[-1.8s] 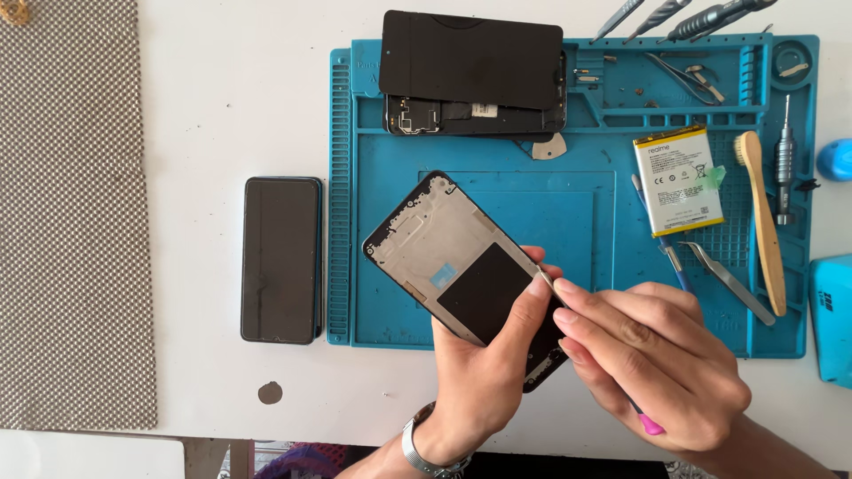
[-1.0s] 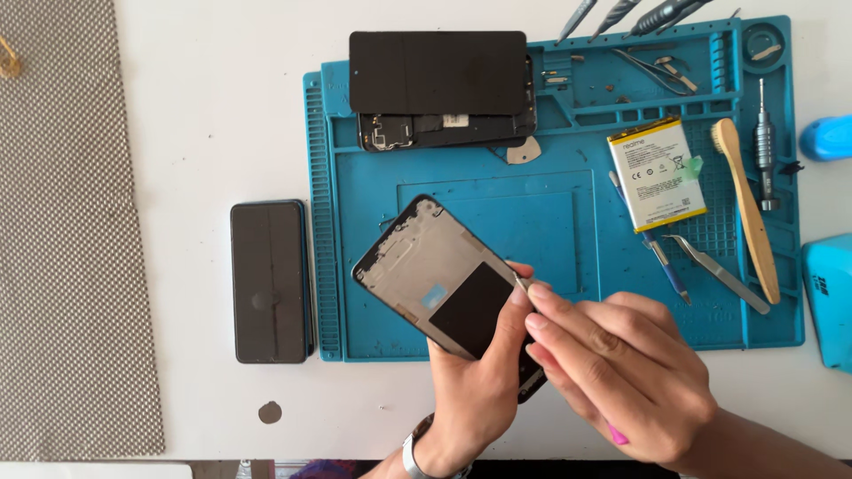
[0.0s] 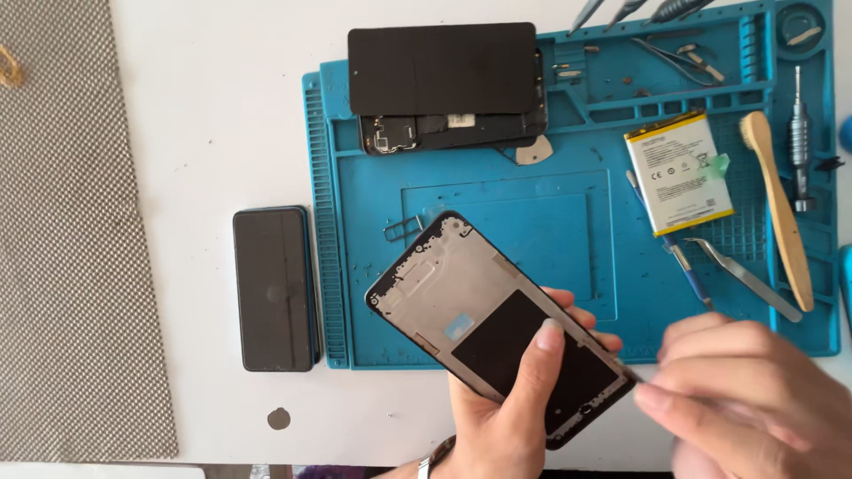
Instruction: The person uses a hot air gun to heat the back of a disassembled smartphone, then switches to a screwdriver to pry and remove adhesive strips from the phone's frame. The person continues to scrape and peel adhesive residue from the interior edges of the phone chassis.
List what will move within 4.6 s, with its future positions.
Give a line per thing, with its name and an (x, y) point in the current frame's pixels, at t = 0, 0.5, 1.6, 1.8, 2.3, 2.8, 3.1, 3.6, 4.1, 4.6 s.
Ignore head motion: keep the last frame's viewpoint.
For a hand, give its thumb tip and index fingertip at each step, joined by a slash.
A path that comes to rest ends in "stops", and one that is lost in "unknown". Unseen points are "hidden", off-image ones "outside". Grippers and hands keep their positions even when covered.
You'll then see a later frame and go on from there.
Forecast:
silver and black phone chassis: (499, 330) (506, 331) (458, 338) (452, 351) (396, 388) (493, 338) (474, 331) (474, 329) (476, 321) (474, 320)
black screwdriver with pink cap: (642, 397) (681, 392) (537, 299) stops
blue double-ended pry tool: (672, 247) (672, 247) (682, 260) (680, 263) (692, 275) (742, 352) (669, 419) (660, 416) (634, 412) (585, 392)
left hand: (545, 333)/(555, 305) (528, 338)/(551, 297) (464, 338)/(491, 300) (437, 355)/(464, 319) (395, 366)/(395, 392) (549, 374)/(538, 327) (530, 358)/(521, 316) (523, 351)/(518, 313) (523, 346)/(514, 311) (521, 344)/(516, 311)
right hand: (651, 384)/(640, 381) (630, 320)/(624, 292) (695, 292)/(706, 276) (686, 289)/(703, 277) (687, 313)/(695, 289) (671, 347)/(701, 327) (608, 377)/(646, 376) (597, 364)/(626, 363) (575, 360)/(609, 376) (540, 339)/(566, 358)

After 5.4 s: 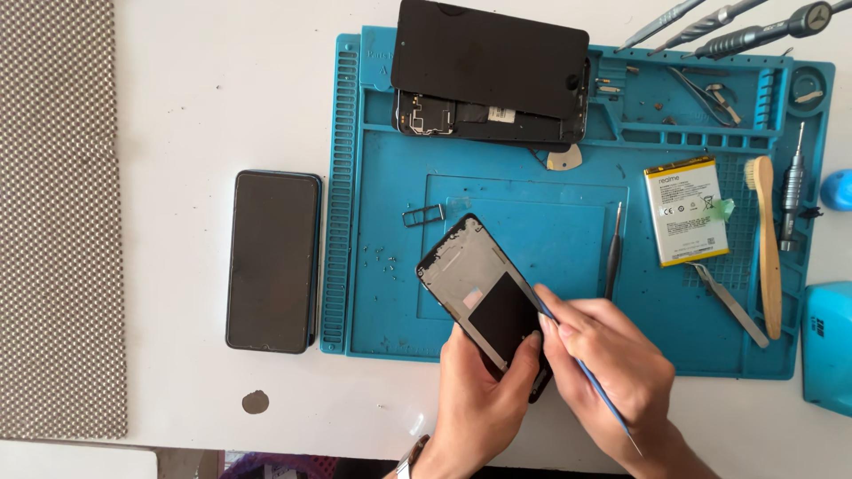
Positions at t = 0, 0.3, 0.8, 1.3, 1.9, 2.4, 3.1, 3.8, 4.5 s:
silver and black phone chassis: (489, 303) (496, 307) (528, 274) (547, 285) (553, 273) (553, 273) (549, 277) (565, 266) (565, 251)
blue double-ended pry tool: (586, 373) (593, 354) (751, 333) (719, 322) (683, 338) (707, 326) (735, 292) (632, 278) (661, 265)
left hand: (535, 335)/(528, 321) (541, 340)/(532, 323) (515, 336)/(521, 272) (492, 311)/(564, 223) (524, 376)/(516, 324) (490, 331)/(505, 266) (485, 317)/(504, 270) (491, 321)/(490, 227) (498, 335)/(501, 274)
right hand: (543, 318)/(568, 330) (543, 299)/(569, 314) (676, 283)/(708, 284) (658, 290)/(689, 286) (606, 326)/(598, 300) (631, 277)/(619, 262) (667, 294)/(689, 273) (572, 322)/(613, 289) (607, 289)/(608, 235)

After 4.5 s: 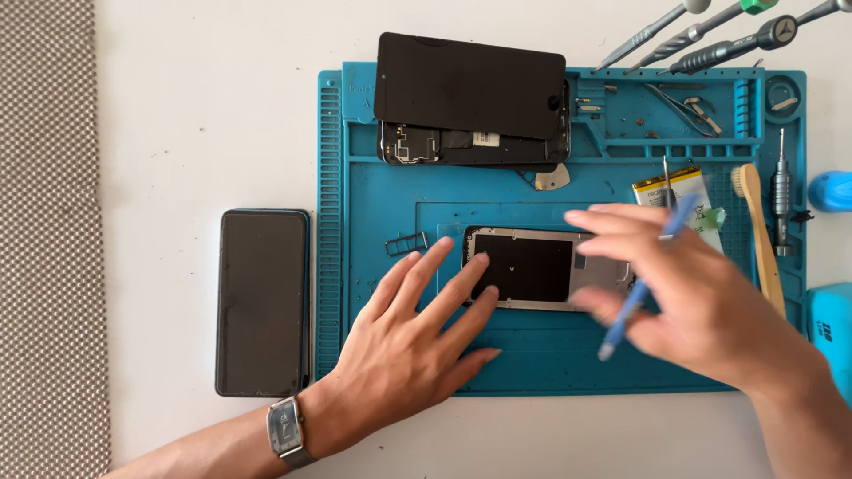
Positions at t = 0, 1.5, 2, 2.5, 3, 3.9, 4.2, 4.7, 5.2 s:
silver and black phone chassis: (551, 270) (546, 282) (540, 280) (544, 281) (549, 292) (554, 282) stops
blue double-ended pry tool: (646, 279) (557, 282) (551, 282) (549, 290) (543, 287) (532, 266) (553, 254) (661, 324) (661, 325)
left hand: (493, 360)/(491, 298) (464, 326)/(439, 233) (479, 346)/(451, 273) (477, 346)/(449, 273) (466, 326)/(447, 269) (481, 352)/(484, 305) (484, 363)/(483, 307) (489, 369)/(501, 314) (492, 374)/(503, 322)
right hand: (596, 307)/(592, 254) (507, 335)/(537, 288) (504, 334)/(517, 278) (507, 337)/(491, 247) (510, 348)/(522, 296) (505, 276)/(510, 262) (511, 276)/(526, 244) (592, 338)/(576, 309) (585, 335)/(571, 317)

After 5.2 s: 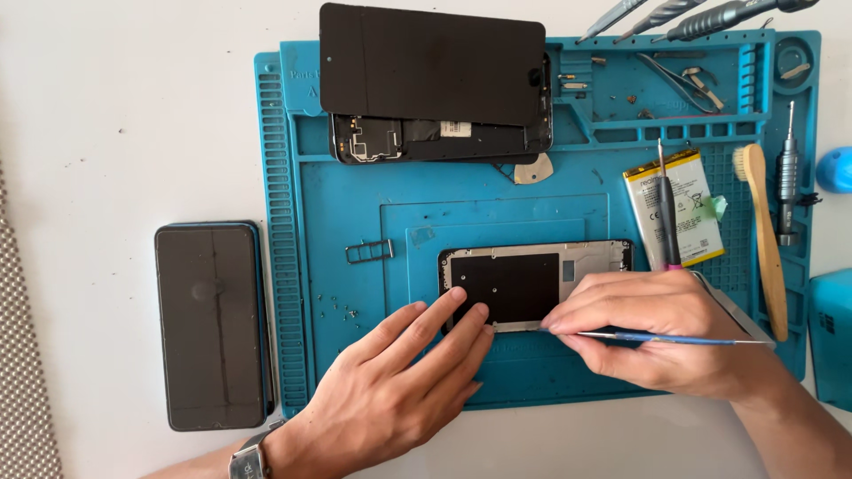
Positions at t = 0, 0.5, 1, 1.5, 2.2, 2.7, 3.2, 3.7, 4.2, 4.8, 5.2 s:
blue double-ended pry tool: (655, 338) (656, 333) (657, 331) (652, 329) (633, 318) (633, 321) (631, 322) (602, 329) (601, 329) (600, 335) (607, 325)
left hand: (475, 393)/(485, 336) (473, 392)/(486, 336) (471, 387)/(477, 323) (459, 356)/(459, 308) (457, 352)/(432, 301) (458, 352)/(433, 300) (459, 353)/(434, 304) (457, 354)/(425, 324) (455, 357)/(419, 332) (458, 357)/(419, 335) (450, 351)/(461, 326)
right hand: (574, 349)/(558, 330) (574, 347)/(558, 331) (573, 348)/(558, 330) (572, 349)/(555, 332) (559, 347)/(542, 333) (560, 345)/(542, 334) (558, 347)/(539, 333) (530, 352)/(510, 340) (528, 351)/(508, 339) (533, 358)/(515, 345) (535, 352)/(519, 342)

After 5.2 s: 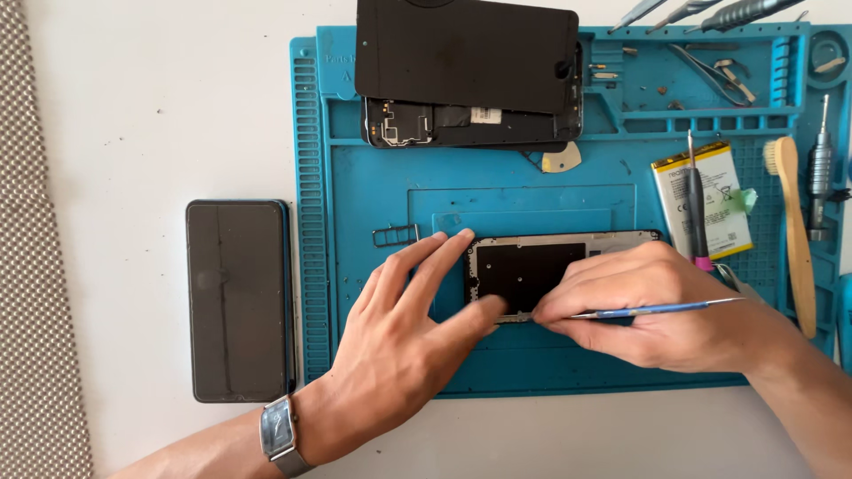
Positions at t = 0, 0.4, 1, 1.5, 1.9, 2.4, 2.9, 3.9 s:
blue double-ended pry tool: (639, 310) (651, 306) (672, 302) (684, 305) (709, 306) (713, 320) (739, 309) (737, 310)
left hand: (476, 333)/(489, 308) (480, 336)/(512, 300) (478, 331)/(514, 300) (481, 332)/(513, 301) (478, 333)/(509, 303) (471, 331)/(508, 303) (491, 344)/(517, 304) (489, 347)/(535, 310)
right hand: (564, 335)/(548, 325) (573, 335)/(557, 323) (592, 331)/(576, 321) (606, 336)/(592, 322) (629, 332)/(612, 318) (629, 333)/(615, 317) (655, 331)/(635, 316) (655, 334)/(635, 316)

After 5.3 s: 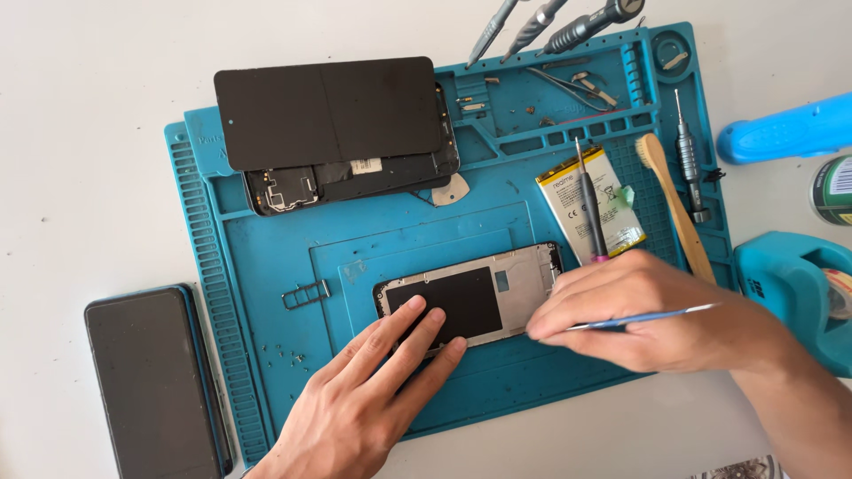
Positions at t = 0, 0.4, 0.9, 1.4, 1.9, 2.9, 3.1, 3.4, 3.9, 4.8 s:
blue double-ended pry tool: (623, 321) (624, 321) (626, 318) (634, 323) (641, 327) (677, 326) (685, 323) (688, 332) (702, 338) (668, 373)
left hand: (418, 387)/(458, 341) (419, 387)/(458, 343) (419, 389)/(458, 341) (420, 389)/(458, 341) (417, 385)/(460, 342) (428, 394)/(458, 340) (428, 395)/(457, 342) (426, 392)/(458, 340) (419, 386)/(457, 339) (501, 435)/(503, 348)
right hand: (561, 351)/(544, 334) (552, 348)/(537, 333) (552, 350)/(536, 335) (559, 351)/(541, 336) (579, 347)/(563, 332) (609, 344)/(582, 328) (615, 343)/(585, 327) (619, 344)/(591, 329) (629, 347)/(603, 327) (605, 318)/(610, 287)

